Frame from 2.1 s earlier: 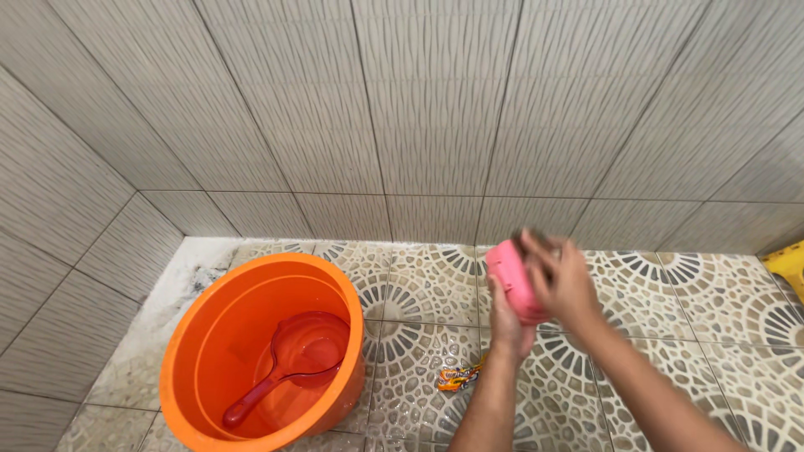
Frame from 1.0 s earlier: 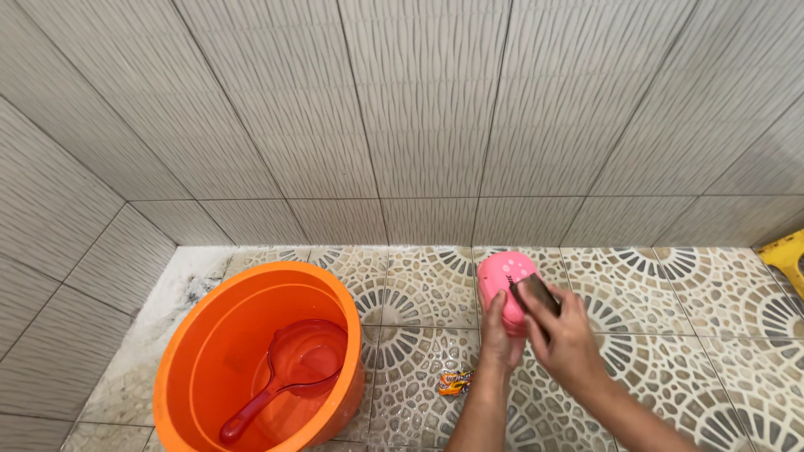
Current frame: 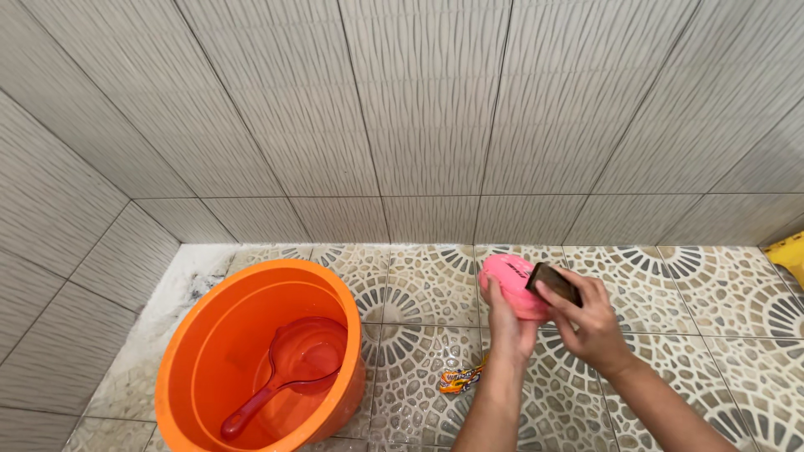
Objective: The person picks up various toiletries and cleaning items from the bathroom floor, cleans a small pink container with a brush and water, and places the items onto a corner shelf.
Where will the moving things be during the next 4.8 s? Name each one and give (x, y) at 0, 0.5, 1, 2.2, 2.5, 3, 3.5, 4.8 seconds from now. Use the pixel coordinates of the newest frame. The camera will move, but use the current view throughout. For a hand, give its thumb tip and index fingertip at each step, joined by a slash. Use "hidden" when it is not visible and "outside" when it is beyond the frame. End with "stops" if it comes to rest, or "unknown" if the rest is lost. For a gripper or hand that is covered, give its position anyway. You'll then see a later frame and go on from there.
pink soap container: (514, 285) (504, 273) (514, 272) (516, 271) (511, 288) (513, 293) (530, 300) (531, 293)
dark brown scrub brush: (554, 286) (538, 299) (559, 291) (556, 262) (536, 277) (521, 264) (530, 250) (565, 268)
left hand: (486, 282)/(501, 270) (473, 281)/(503, 263) (483, 270)/(509, 252) (510, 275)/(524, 263) (514, 292)/(530, 287) (513, 289)/(538, 282) (514, 295)/(543, 293) (546, 301)/(511, 269)
right hand: (549, 309)/(533, 280) (549, 325)/(522, 303) (556, 313)/(543, 291) (546, 271)/(554, 240) (527, 285)/(530, 251) (517, 277)/(515, 245) (524, 262)/(526, 236) (555, 276)/(555, 248)

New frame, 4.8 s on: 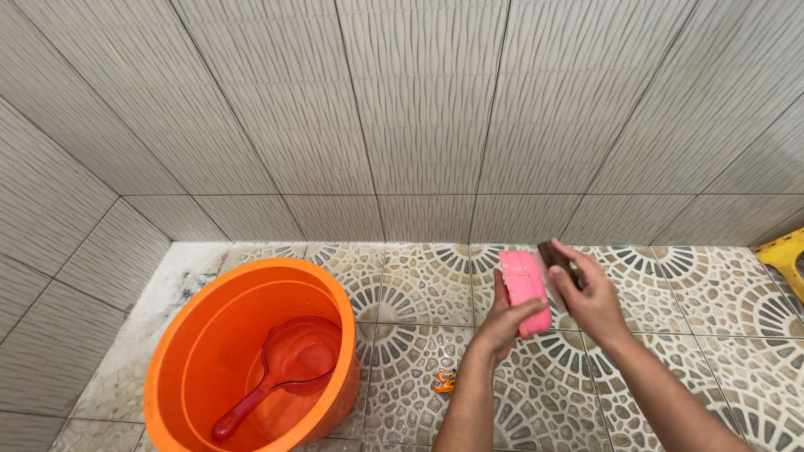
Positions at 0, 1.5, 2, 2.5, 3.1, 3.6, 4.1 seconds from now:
pink soap container: (525, 291) (536, 314) (536, 306) (522, 293) (518, 298) (521, 311) (528, 306)
dark brown scrub brush: (559, 266) (532, 267) (536, 251) (568, 281) (532, 273) (513, 284) (523, 270)
left hand: (541, 299)/(505, 268) (553, 325)/(530, 276) (550, 335)/(517, 272) (511, 301)/(518, 278) (544, 302)/(513, 273) (551, 303)/(517, 277) (556, 315)/(529, 278)
right hand: (549, 274)/(549, 246) (554, 297)/(514, 285) (552, 272)/(515, 251) (577, 267)/(564, 249) (552, 286)/(521, 260) (540, 295)/(496, 282) (539, 290)/(504, 271)

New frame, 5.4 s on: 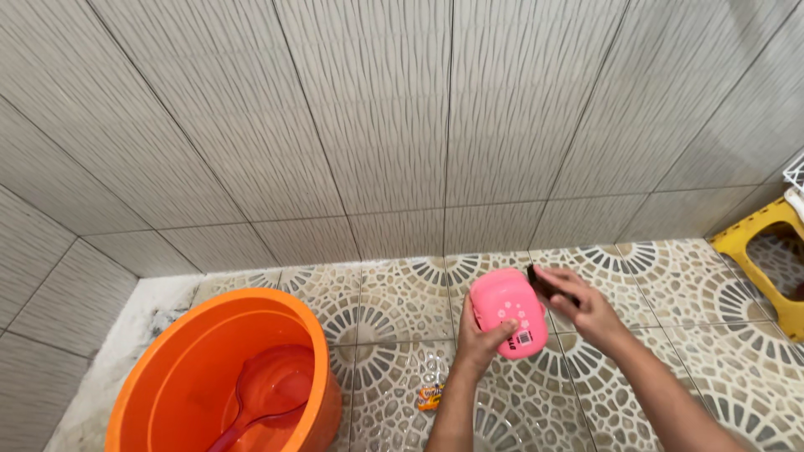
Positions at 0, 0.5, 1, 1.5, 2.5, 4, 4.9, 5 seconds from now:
pink soap container: (509, 313) (515, 320) (492, 308) (498, 322) (491, 316) (488, 300) (503, 305) (502, 306)
dark brown scrub brush: (549, 288) (516, 262) (523, 301) (501, 273) (513, 290) (516, 333) (533, 284) (533, 289)
left hand: (515, 316)/(490, 283) (521, 330)/(498, 293) (467, 293)/(483, 283) (471, 302)/(495, 292) (472, 296)/(494, 286) (462, 293)/(483, 282) (481, 289)/(484, 283) (481, 292)/(482, 284)
right hand: (545, 295)/(533, 265) (525, 286)/(506, 259) (515, 302)/(510, 268) (499, 285)/(486, 256) (504, 301)/(495, 271) (531, 332)/(503, 323) (532, 314)/(510, 297) (538, 312)/(515, 289)

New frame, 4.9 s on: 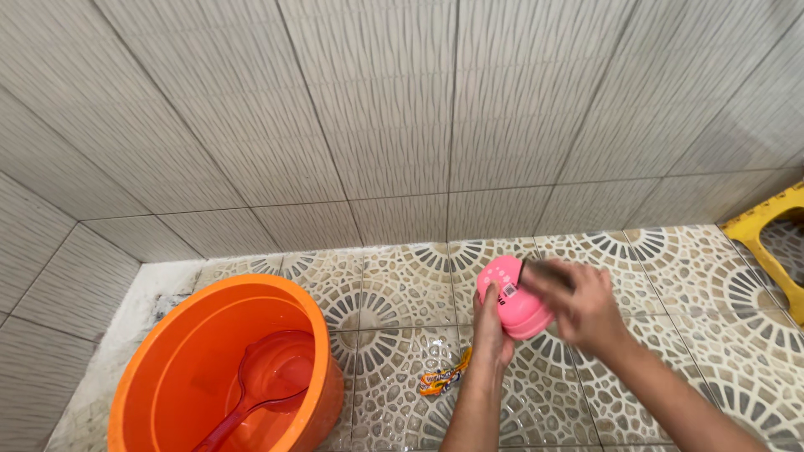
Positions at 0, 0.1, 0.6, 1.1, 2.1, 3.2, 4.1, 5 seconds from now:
pink soap container: (514, 298) (513, 298) (531, 262) (570, 212) (608, 201) (612, 217) (732, 252) outside
dark brown scrub brush: (545, 276) (546, 281) (601, 367) hidden hidden hidden hidden hidden
left hand: (492, 281)/(495, 274) (492, 283)/(493, 276) (500, 243)/(524, 238) (553, 188)/(541, 192) (606, 188)/(563, 188) (626, 254)/(581, 189) (705, 200)/(688, 197) outside
right hand: (544, 307)/(521, 288) (550, 305)/(527, 280) (600, 374)/(609, 344) (657, 13)/outside (627, 180)/(633, 186) outside (799, 231)/(773, 225) outside

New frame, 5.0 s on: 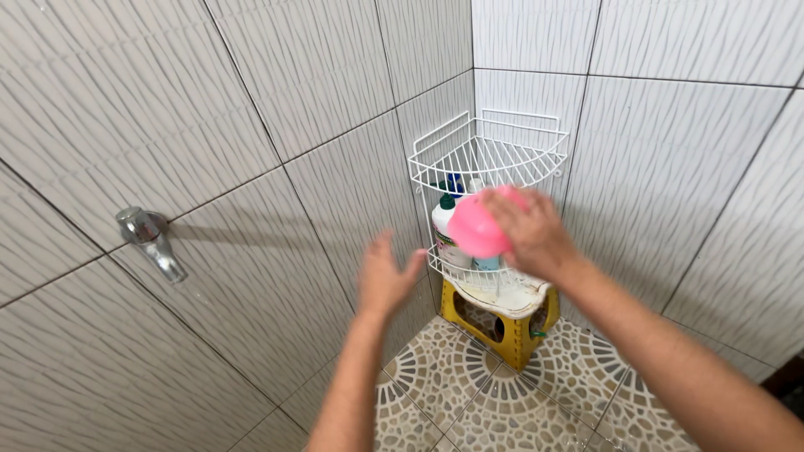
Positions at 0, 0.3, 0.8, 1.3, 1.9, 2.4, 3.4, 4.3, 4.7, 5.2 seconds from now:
pink soap container: (484, 222) (496, 156) (468, 123) (472, 129) (464, 145) (475, 146) stops
left hand: (422, 254)/(386, 231) (294, 228)/(273, 173) (287, 238)/(252, 178) (292, 235)/(265, 181) (291, 229)/(266, 180) (300, 226)/(276, 164) (730, 375)/(691, 287) outside outside outside
right hand: (497, 241)/(484, 195) (516, 169)/(498, 137) (483, 130)/(474, 113) (483, 134)/(476, 121) (480, 154)/(474, 126) (524, 146)/(520, 125) outside outside outside outside

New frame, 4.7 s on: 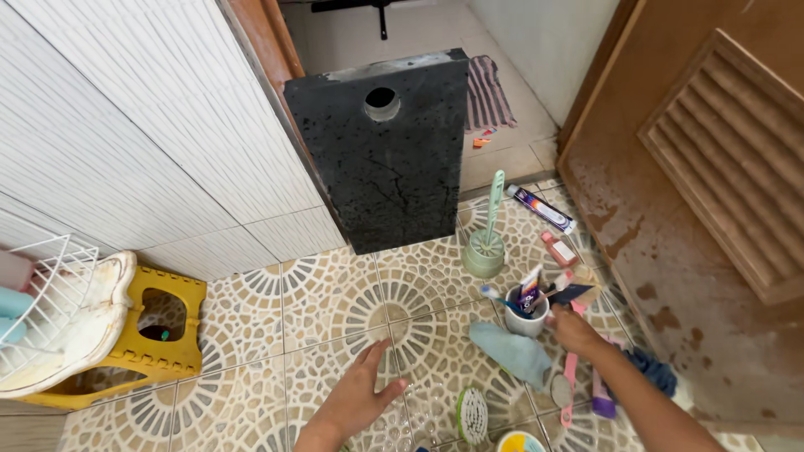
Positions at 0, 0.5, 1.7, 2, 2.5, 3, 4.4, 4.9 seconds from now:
white mug with toothbrushes and toothpaste: (526, 313) (437, 322) outside outside outside outside hidden hidden
left hand: (405, 382)/(384, 340) (402, 371)/(380, 315) unknown
right hand: (545, 319)/(552, 315) (482, 312)/(485, 305) outside outside outside outside (381, 220)/(373, 164) (592, 281)/(583, 251)

